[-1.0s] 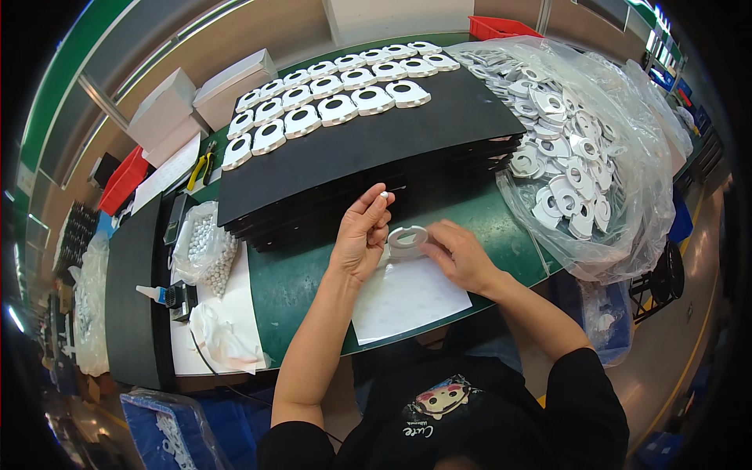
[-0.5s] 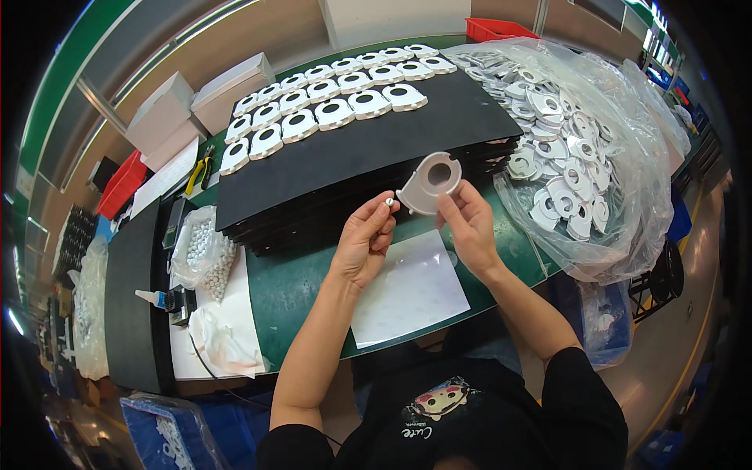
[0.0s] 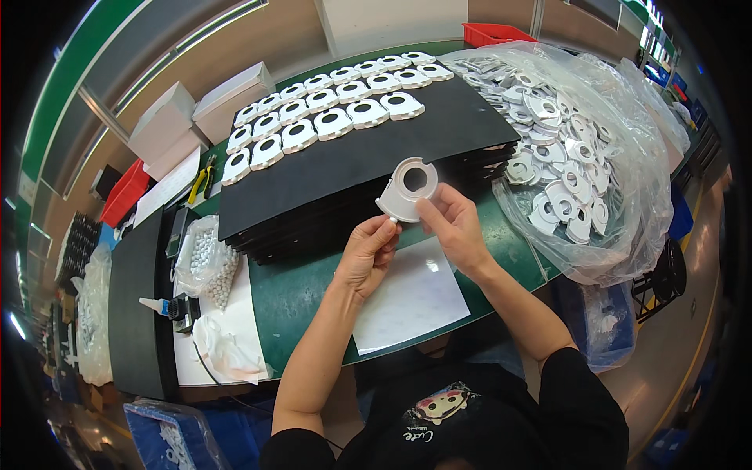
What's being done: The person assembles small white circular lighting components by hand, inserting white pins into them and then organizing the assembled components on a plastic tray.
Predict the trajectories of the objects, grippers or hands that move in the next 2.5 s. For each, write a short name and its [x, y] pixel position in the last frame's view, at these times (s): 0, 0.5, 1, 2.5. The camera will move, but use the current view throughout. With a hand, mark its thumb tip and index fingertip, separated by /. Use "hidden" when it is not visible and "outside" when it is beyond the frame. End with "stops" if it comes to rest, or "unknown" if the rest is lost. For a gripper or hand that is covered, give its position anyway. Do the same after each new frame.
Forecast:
white circular lighting component: [408, 190] [446, 76] [435, 95] [435, 95]
small white pin: [394, 220] [448, 104] hidden hidden
left hand: [388, 222]/[396, 220] [376, 204]/[394, 204] [379, 213]/[392, 211] [385, 214]/[395, 208]
right hand: [419, 202]/[417, 205] [461, 78]/[467, 62] [478, 74]/[478, 75] [539, 193]/[547, 193]

